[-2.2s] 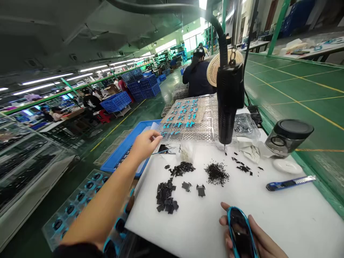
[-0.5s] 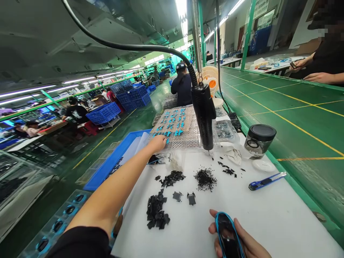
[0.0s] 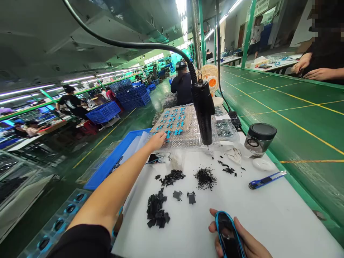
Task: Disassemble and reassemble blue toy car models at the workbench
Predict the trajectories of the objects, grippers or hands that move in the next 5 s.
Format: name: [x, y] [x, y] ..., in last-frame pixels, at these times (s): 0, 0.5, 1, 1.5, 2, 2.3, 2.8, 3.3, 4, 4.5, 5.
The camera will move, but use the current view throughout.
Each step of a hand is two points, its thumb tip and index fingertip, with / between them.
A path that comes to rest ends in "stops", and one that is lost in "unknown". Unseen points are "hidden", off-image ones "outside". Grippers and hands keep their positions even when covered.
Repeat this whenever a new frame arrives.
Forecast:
blue toy car body: hidden [230, 243] [231, 243] [232, 243] [229, 243] [230, 246] [229, 250] [229, 254] [230, 254] [229, 252] [231, 255]
small blue hood panel: hidden hidden hidden [187, 227] [183, 240] [186, 249] [217, 219] [222, 222] [221, 222] [219, 221] [223, 222]
left hand: [168, 135]/[168, 136] [159, 130]/[160, 133] [185, 208]/[192, 210] [180, 229]/[190, 224] [179, 248]/[187, 231] [183, 252]/[188, 248] [215, 219]/[216, 216] [218, 220]/[223, 222] [221, 225]/[222, 223] [216, 211]/[217, 203] [222, 219]/[223, 220]

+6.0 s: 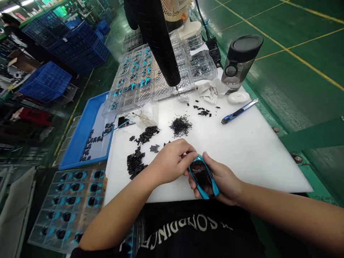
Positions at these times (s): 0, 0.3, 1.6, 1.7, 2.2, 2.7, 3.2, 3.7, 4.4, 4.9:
small black plastic piece: hidden hidden hidden hidden hidden [135, 146] [151, 152] [155, 157] hidden hidden
left hand: [197, 153]/[197, 158] [182, 154]/[186, 153] [180, 184]/[182, 188] [179, 186]/[182, 188] [141, 145]/[139, 145] [139, 144]/[139, 146] [148, 153]/[149, 151] [154, 160]/[154, 155] [189, 169]/[198, 167] [186, 170]/[197, 166]
right hand: [201, 151]/[184, 170] [201, 150]/[184, 166] [201, 152]/[185, 156] [200, 152]/[185, 155] [199, 152]/[185, 155] [200, 151]/[184, 156] [198, 151]/[184, 154] [200, 151]/[184, 155] [198, 152]/[186, 171] [199, 152]/[190, 175]

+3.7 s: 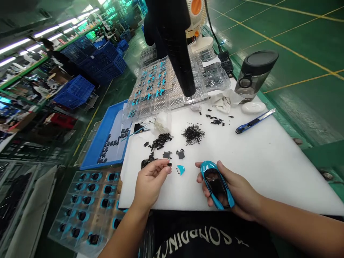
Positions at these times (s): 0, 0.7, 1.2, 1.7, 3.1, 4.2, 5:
blue toy car body: [217, 186] [216, 189] [218, 189] [218, 202] [190, 200] [204, 188] [202, 190]
small blue hood panel: [208, 166] [208, 167] [209, 168] [200, 184] hidden hidden hidden
black electric screwdriver: [173, 37] [173, 37] [173, 37] [173, 37] [173, 37] [144, 85] [148, 122]
left hand: [169, 166]/[168, 162] [204, 179]/[213, 177] [201, 180]/[212, 176] [202, 204]/[208, 161] [183, 176]/[179, 180] unknown
right hand: [214, 161]/[198, 163] [213, 161]/[201, 180] [213, 161]/[205, 185] [214, 164]/[196, 181] [190, 172]/[178, 179] [206, 169]/[199, 170] [205, 168]/[197, 168]

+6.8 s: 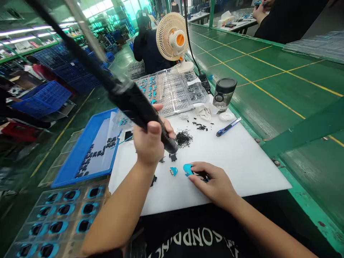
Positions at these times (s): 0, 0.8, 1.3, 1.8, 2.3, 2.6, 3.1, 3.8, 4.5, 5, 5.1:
blue toy car body: [197, 173] [195, 176] [195, 176] [195, 176] [195, 176] [195, 176] [195, 176] [195, 176] [195, 176] [192, 177] [192, 181]
black electric screwdriver: [144, 115] [157, 123] [151, 121] [145, 122] [144, 122] [138, 119] [140, 119] [142, 121] [155, 84] [172, 71] [172, 71]
left hand: [152, 124]/[164, 108] [168, 128]/[166, 117] [160, 126]/[164, 114] [152, 131]/[160, 113] [147, 131]/[160, 111] [141, 129]/[158, 109] [146, 131]/[163, 109] [147, 134]/[165, 110] [172, 100]/[165, 90] [171, 131]/[157, 109] [176, 166]/[169, 146]
right hand: [190, 174]/[190, 173] [185, 159]/[185, 156] [184, 147]/[183, 150] [185, 147]/[180, 147] [185, 145]/[180, 145] [181, 148]/[181, 149] [181, 150]/[183, 152] [181, 151]/[184, 152] [193, 137]/[195, 135] [191, 184]/[189, 171] [193, 188]/[190, 172]

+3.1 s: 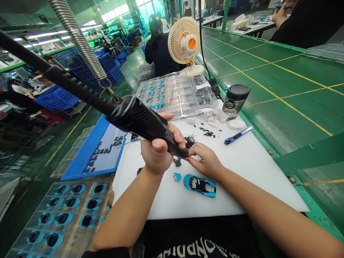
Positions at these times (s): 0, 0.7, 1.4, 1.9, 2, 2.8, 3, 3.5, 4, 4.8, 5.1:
blue toy car body: [200, 186] [200, 186] [200, 186] [196, 186] [196, 190] [208, 202] [208, 203] [206, 203] [203, 204] [202, 212] [203, 212]
black electric screwdriver: [149, 125] [150, 127] [166, 90] [183, 77] stops
left hand: [155, 142]/[172, 117] [156, 146]/[174, 118] [182, 109]/[175, 98] [179, 139]/[166, 116] [181, 175]/[176, 154] [192, 201]/[198, 199] [191, 208]/[197, 205] [193, 221]/[193, 209] [190, 220]/[193, 200] [211, 236]/[188, 212] [211, 229]/[189, 214]
right hand: [186, 156]/[189, 159] [186, 158]/[189, 160] [201, 145]/[202, 143] [195, 193]/[194, 179] [196, 198]/[194, 180] [207, 213]/[197, 200] [205, 223]/[197, 196] [204, 220]/[197, 190] [203, 218]/[197, 190] [205, 227]/[196, 196] [206, 226]/[196, 195]

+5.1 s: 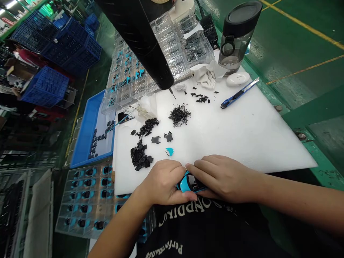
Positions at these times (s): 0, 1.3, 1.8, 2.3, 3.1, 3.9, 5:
blue toy car body: [192, 183] [195, 175] [192, 176] [201, 166] [196, 172] [200, 171] [197, 172]
left hand: [200, 199]/[180, 185] [182, 173]/[187, 172] [187, 177]/[185, 172] [188, 166]/[184, 148] [183, 170]/[180, 149] [188, 166]/[184, 150] [190, 164]/[188, 153]
right hand: [196, 196]/[187, 168] [197, 187]/[189, 162] [198, 187]/[188, 162] [204, 155]/[194, 172] [203, 172]/[195, 182] [206, 164]/[195, 177] [200, 170]/[193, 178]

